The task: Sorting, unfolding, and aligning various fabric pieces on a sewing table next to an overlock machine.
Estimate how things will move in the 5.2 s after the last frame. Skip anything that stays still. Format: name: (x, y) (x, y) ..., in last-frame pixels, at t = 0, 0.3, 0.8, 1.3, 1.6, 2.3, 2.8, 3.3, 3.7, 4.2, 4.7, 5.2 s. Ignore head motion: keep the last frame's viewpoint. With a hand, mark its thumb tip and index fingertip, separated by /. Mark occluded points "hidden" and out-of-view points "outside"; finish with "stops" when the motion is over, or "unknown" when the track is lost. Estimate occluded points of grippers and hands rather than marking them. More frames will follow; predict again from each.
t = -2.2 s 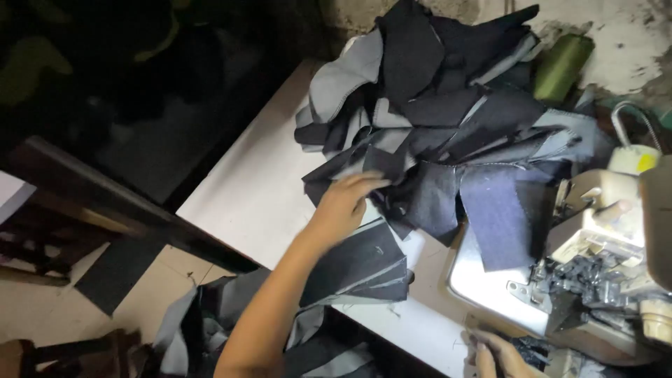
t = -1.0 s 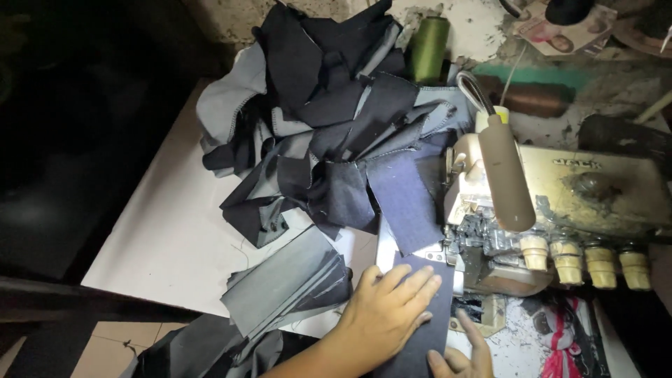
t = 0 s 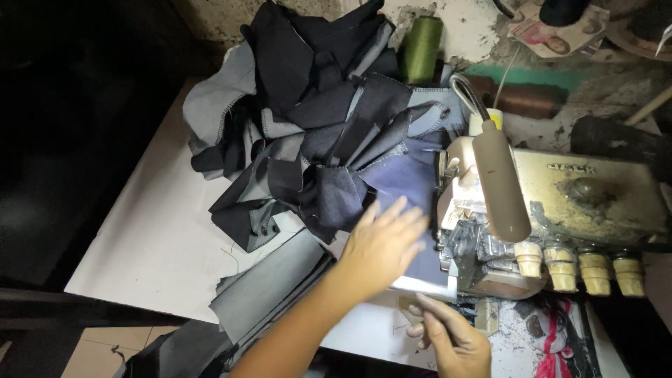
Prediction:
dark denim rectangle: (412, 233) (398, 203) (390, 271) (398, 278) (396, 260) (392, 215) (392, 215) (392, 215) (392, 215) (392, 215) hidden hidden
dark denim rectangle: (266, 281) (266, 281) (266, 281) (266, 281) (266, 281) (266, 281) (269, 287) (385, 274) (387, 272) (371, 213) (402, 323) (425, 321)
left hand: (421, 243)/(429, 219) (405, 227)/(395, 209) (381, 282)/(424, 274) (407, 299)/(439, 286) (405, 270)/(436, 262) (311, 288)/(306, 268) (302, 282)/(305, 276) (420, 268)/(418, 254) (417, 293)/(432, 291) (399, 219)/(424, 219) (413, 292)/(399, 298) (424, 297)/(442, 274)
right hand: (426, 318)/(421, 296) (426, 332)/(418, 314) (446, 332)/(440, 313) (448, 325)/(444, 303) (443, 315)/(443, 290) (443, 330)/(440, 312) (433, 333)/(421, 320) (442, 318)/(443, 306) (446, 312)/(445, 295) (438, 315)/(435, 299) (418, 339)/(423, 318) (437, 340)/(426, 327)

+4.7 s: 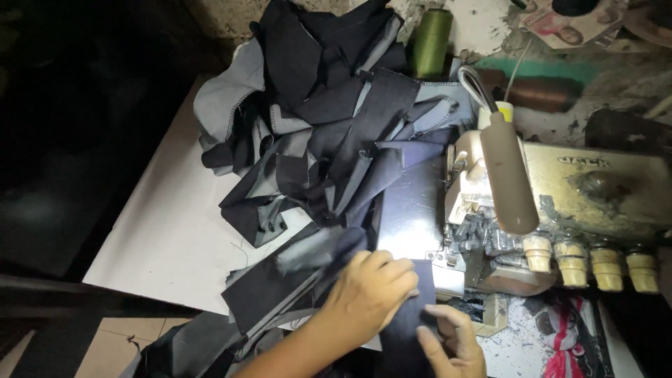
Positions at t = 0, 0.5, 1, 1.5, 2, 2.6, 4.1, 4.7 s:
dark denim rectangle: (404, 315) (427, 314) (423, 288) (417, 202) (411, 173) stops
dark denim rectangle: (268, 289) (268, 289) (268, 289) (268, 289) (268, 289) (268, 289) (286, 303) (420, 312)
left hand: (415, 285)/(401, 290) (426, 290)/(445, 268) (422, 304)/(434, 289) (426, 210)/(434, 189) (351, 289)/(332, 234) (271, 103)/(302, 99) (324, 272)/(317, 276) (434, 317)/(445, 285)
right hand: (422, 332)/(426, 312) (441, 334)/(429, 321) (433, 335)/(425, 321) (425, 315)/(413, 302) (419, 312)/(412, 304) (418, 314)/(411, 306) (374, 344)/(374, 309) (436, 346)/(455, 316)

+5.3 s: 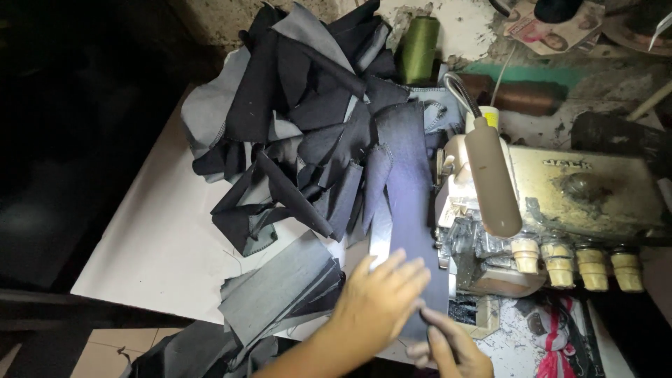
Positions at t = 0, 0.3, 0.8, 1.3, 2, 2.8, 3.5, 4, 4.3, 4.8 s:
dark denim rectangle: (415, 283) (406, 225) (368, 247) (375, 277) (372, 228) (375, 218) stops
dark denim rectangle: (275, 283) (275, 283) (275, 283) (275, 283) (275, 283) (276, 284) (373, 310) (384, 275) (381, 262) (383, 283)
left hand: (417, 298)/(428, 276) (422, 235)/(427, 212) (375, 259)/(396, 257) (397, 297)/(431, 284) (397, 236)/(427, 232) (315, 281)/(307, 262) (387, 295)/(390, 296) (432, 289)/(423, 286) (407, 287)/(432, 281) (384, 257)/(390, 257)
right hand: (432, 332)/(425, 310) (426, 316)/(417, 294) (433, 332)/(429, 312) (446, 321)/(452, 312) (435, 304)/(440, 281) (434, 305)/(438, 284) (460, 328)/(455, 320) (446, 315)/(445, 298) (444, 312)/(442, 292) (430, 326)/(423, 311)

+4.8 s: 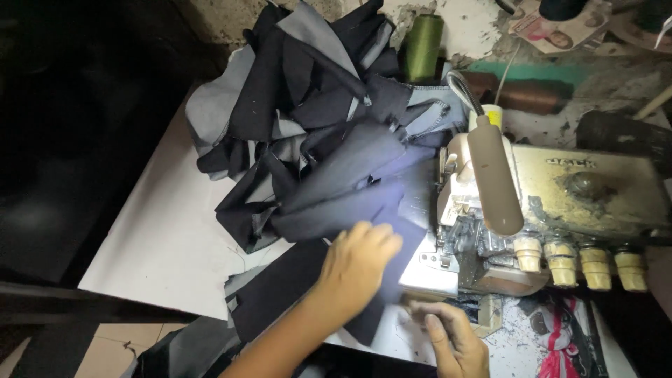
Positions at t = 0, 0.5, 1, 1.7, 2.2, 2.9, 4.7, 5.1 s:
dark denim rectangle: (383, 278) (419, 320) (421, 291) (413, 187) (410, 175) stops
dark denim rectangle: (278, 286) (278, 286) (278, 286) (278, 286) (278, 286) (278, 286) (410, 323) (420, 305)
left hand: (385, 252)/(391, 252) (414, 297)/(427, 290) (424, 298)/(436, 289) (422, 207)/(429, 185) (351, 175)/(353, 147) (307, 240)/(302, 249) (418, 315)/(432, 288) (431, 301)/(441, 269)
right hand: (430, 321)/(424, 307) (425, 343)/(418, 329) (435, 333)/(427, 321) (422, 315)/(415, 305) (416, 310)/(404, 308) (407, 318)/(401, 309) unknown

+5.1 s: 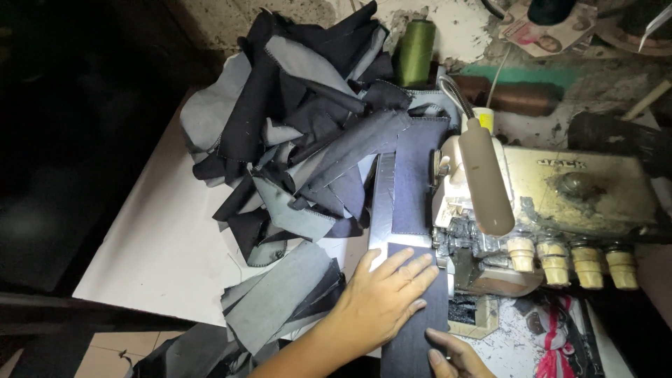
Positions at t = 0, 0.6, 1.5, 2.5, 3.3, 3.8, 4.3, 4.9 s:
dark denim rectangle: (415, 307) (405, 236) (371, 263) (392, 235) (394, 221) stops
dark denim rectangle: (277, 294) (277, 294) (277, 294) (277, 294) (274, 292) (386, 293) (387, 284) (386, 259)
left hand: (425, 302)/(435, 270) (421, 243)/(425, 213) (386, 289)/(418, 274) (426, 247)/(423, 243) (304, 292)/(303, 282) (400, 277)/(398, 277) (421, 303)/(434, 288) (421, 268)/(430, 256)
right hand: (431, 358)/(428, 336) (429, 313)/(424, 288) (431, 331)/(424, 317) (428, 330)/(421, 317) (426, 332)/(420, 320) (444, 324)/(454, 314) (428, 331)/(426, 317) (438, 309)/(438, 289)

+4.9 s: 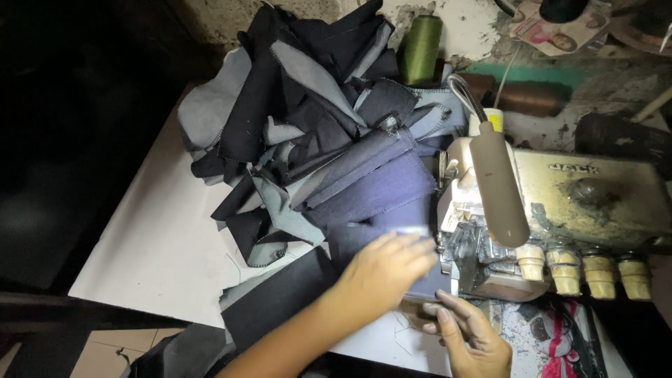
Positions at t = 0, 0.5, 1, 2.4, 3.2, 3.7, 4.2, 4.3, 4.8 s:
dark denim rectangle: (388, 262) (388, 298) (415, 323) (414, 192) stops
dark denim rectangle: (278, 296) (278, 296) (278, 296) (278, 296) (272, 299) (327, 310) (413, 322) (419, 317) (418, 285)
left hand: (424, 272)/(434, 259) (387, 262)/(379, 268) (412, 299)/(430, 287) (411, 194)/(428, 187) (314, 286)/(298, 283) (361, 298)/(348, 303) (416, 310)/(427, 278) (418, 305)/(428, 271) (425, 311)/(432, 287)
right hand: (441, 314)/(441, 293) (440, 329)/(436, 314) (419, 351)/(412, 337) (417, 322)/(405, 309) (407, 326)/(398, 316) (364, 351)/(370, 302) (431, 355)/(435, 332) (432, 353)/(430, 333) (434, 345)/(429, 324)

